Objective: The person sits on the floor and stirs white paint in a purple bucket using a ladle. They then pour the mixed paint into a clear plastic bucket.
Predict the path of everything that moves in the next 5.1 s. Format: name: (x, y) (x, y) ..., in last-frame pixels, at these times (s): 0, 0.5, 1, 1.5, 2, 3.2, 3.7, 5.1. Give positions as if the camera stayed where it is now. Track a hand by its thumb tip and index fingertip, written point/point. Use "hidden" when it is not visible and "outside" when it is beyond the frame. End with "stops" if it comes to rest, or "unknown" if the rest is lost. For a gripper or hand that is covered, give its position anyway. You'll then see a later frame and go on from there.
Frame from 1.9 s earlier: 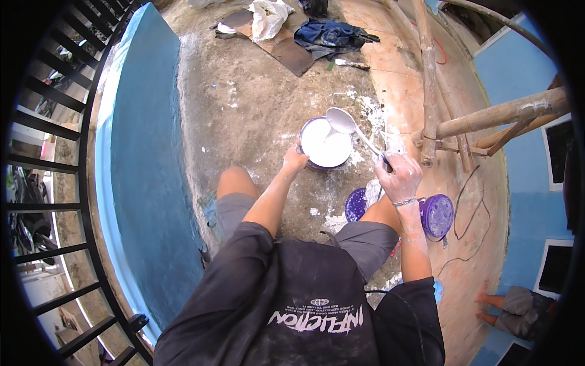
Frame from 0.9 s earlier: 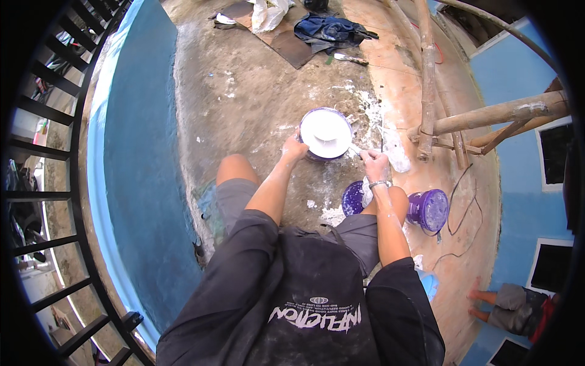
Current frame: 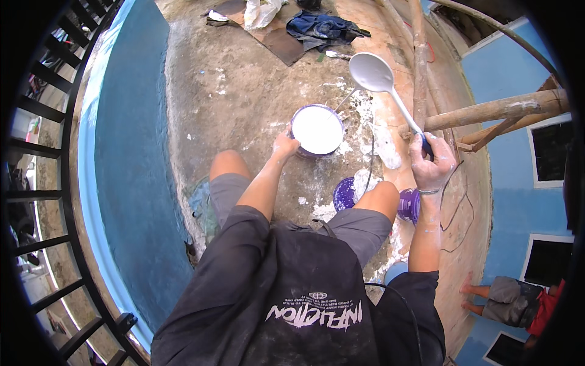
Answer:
ladle with blue handle: (399, 101) (342, 133) (340, 149) (347, 129) (332, 121) (326, 135) (325, 122) (335, 133)
right hand: (419, 136)/(424, 134) (348, 140)/(353, 140) (348, 147)/(349, 154) (367, 150)/(372, 146) (331, 123)/(337, 120) (326, 136)/(331, 132) (322, 125)/(329, 122) (336, 131)/(345, 129)

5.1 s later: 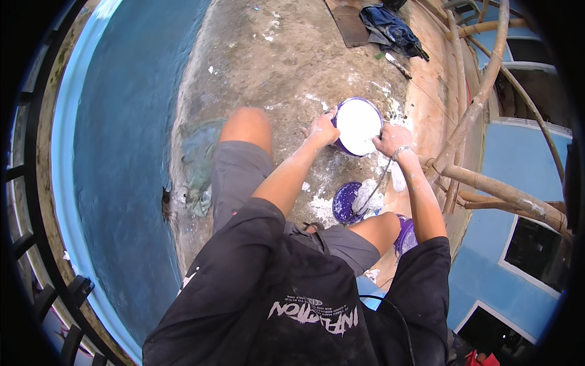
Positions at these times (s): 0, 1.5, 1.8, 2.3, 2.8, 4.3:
ladle with blue handle: (374, 139) (376, 145) (375, 126) (389, 139) (401, 148) (393, 152)
left hand: (333, 132)/(335, 109) (333, 132)/(335, 109) (334, 131)/(335, 108) (328, 129)/(330, 104) (322, 130)/(319, 104) (338, 94)/(333, 106)
right hand: (376, 138)/(384, 140) (378, 146)/(383, 147) (375, 127)/(380, 127) (401, 156)/(404, 156) (407, 171)/(409, 171) (398, 177)/(401, 178)

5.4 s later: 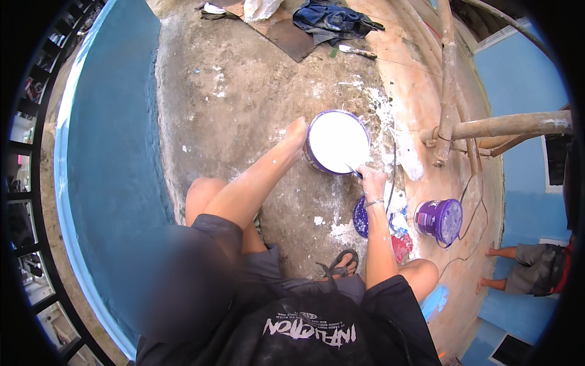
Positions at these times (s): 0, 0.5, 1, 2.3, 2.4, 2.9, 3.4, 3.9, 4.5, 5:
ladle with blue handle: (352, 169) (372, 160) (434, 129) (369, 168) (365, 171) (374, 157) (420, 129) (457, 122) (373, 155) (364, 170)
right hand: (360, 167)/(357, 173) (391, 178)/(387, 180) (455, 175)/(450, 173) (374, 171)/(377, 171) (373, 171)/(374, 177) (393, 171)/(390, 174) (448, 164)/(445, 162) (473, 173)/(476, 167) (382, 161)/(385, 160) (376, 172)/(376, 179)

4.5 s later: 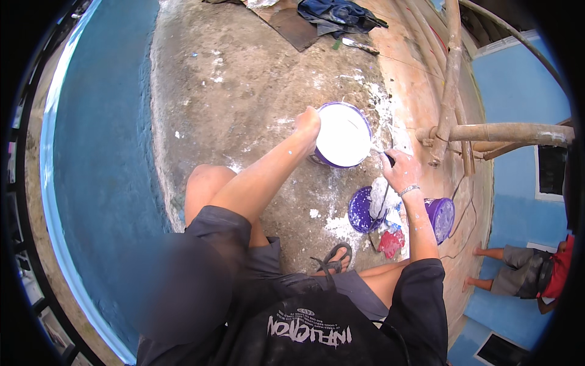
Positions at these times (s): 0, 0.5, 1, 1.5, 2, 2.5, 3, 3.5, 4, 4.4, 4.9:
ladle with blue handle: (375, 150) (363, 165) (367, 151) (407, 146) (373, 154) (360, 162) (391, 146) (425, 139) (382, 151) (357, 157) (368, 154)
right hand: (383, 157)/(386, 155) (376, 167)/(375, 174) (384, 174)/(384, 188) (432, 171)/(429, 185) (380, 164)/(387, 166) (372, 165)/(371, 175) (417, 170)/(415, 182) (446, 171)/(445, 177) (391, 163)/(396, 163) (364, 158)/(364, 165) (389, 167)/(387, 177)

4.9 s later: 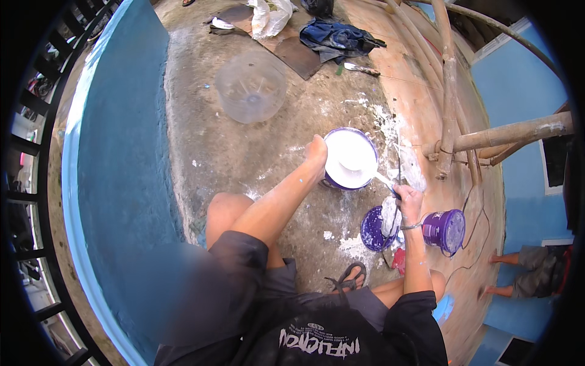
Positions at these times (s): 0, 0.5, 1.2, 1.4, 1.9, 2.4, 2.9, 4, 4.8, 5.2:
ladle with blue handle: (376, 175) (392, 166) (376, 177) (377, 176) (376, 177) (377, 173) (378, 174) (394, 163) (381, 172) (371, 194)
clear plastic bucket: (251, 87) (252, 86) (249, 99) (252, 97) (242, 119) (249, 146) (246, 152) (237, 155) (272, 134) (270, 137)
left hand: (317, 137)/(320, 147) (249, 94)/(243, 103) (233, 142)/(219, 126) (230, 142)/(215, 127) (225, 161)/(215, 149) (242, 151)/(239, 132) (257, 162)/(258, 150) (268, 183)/(267, 165) (279, 171)/(285, 157) (293, 207)/(291, 188)
right hand: (396, 186)/(395, 195) (411, 189)/(413, 192) (391, 196)/(395, 197) (392, 196)/(395, 197) (389, 192)/(393, 193) (392, 191)/(396, 192) (393, 191)/(397, 191) (412, 192)/(415, 187) (399, 198)/(400, 192) (387, 216)/(388, 208)

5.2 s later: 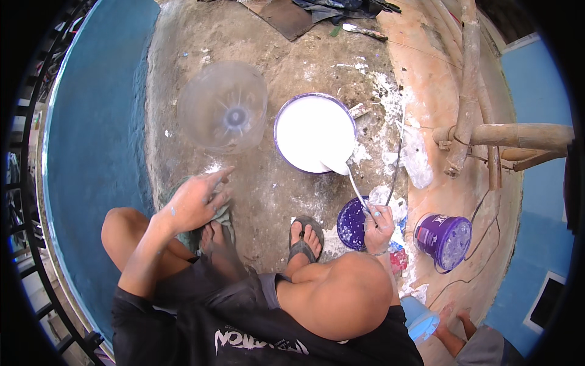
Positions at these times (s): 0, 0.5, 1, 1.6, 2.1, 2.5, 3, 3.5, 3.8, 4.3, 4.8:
ladle with blue handle: (352, 181) (388, 167) (378, 130) (226, 98) (228, 87) stops
open purple bucket of white paint: (315, 134) (315, 134) (315, 134) (315, 134) (315, 134) (315, 134) (315, 134) (318, 134) (325, 133) (316, 167) (307, 149)
left hand: (227, 191)/(231, 167) (269, 207)/(272, 188) (254, 216)/(255, 212) (242, 161)/(233, 139) (247, 166)/(238, 142) (255, 169)/(251, 157) (269, 173)/(272, 166) (340, 105)/(342, 112) (325, 112)/(326, 116) (339, 145)/(337, 154) (339, 136)/(336, 141)
right hand: (368, 212)/(369, 202) (410, 211)/(411, 203) (413, 156)/(404, 161) (246, 70)/(255, 68) (250, 57)/(252, 42) (361, 66)/(362, 64) (365, 125)/(358, 121) (353, 125)/(354, 112) (354, 145)/(345, 146) (346, 163)/(332, 163) (367, 163)/(351, 162)

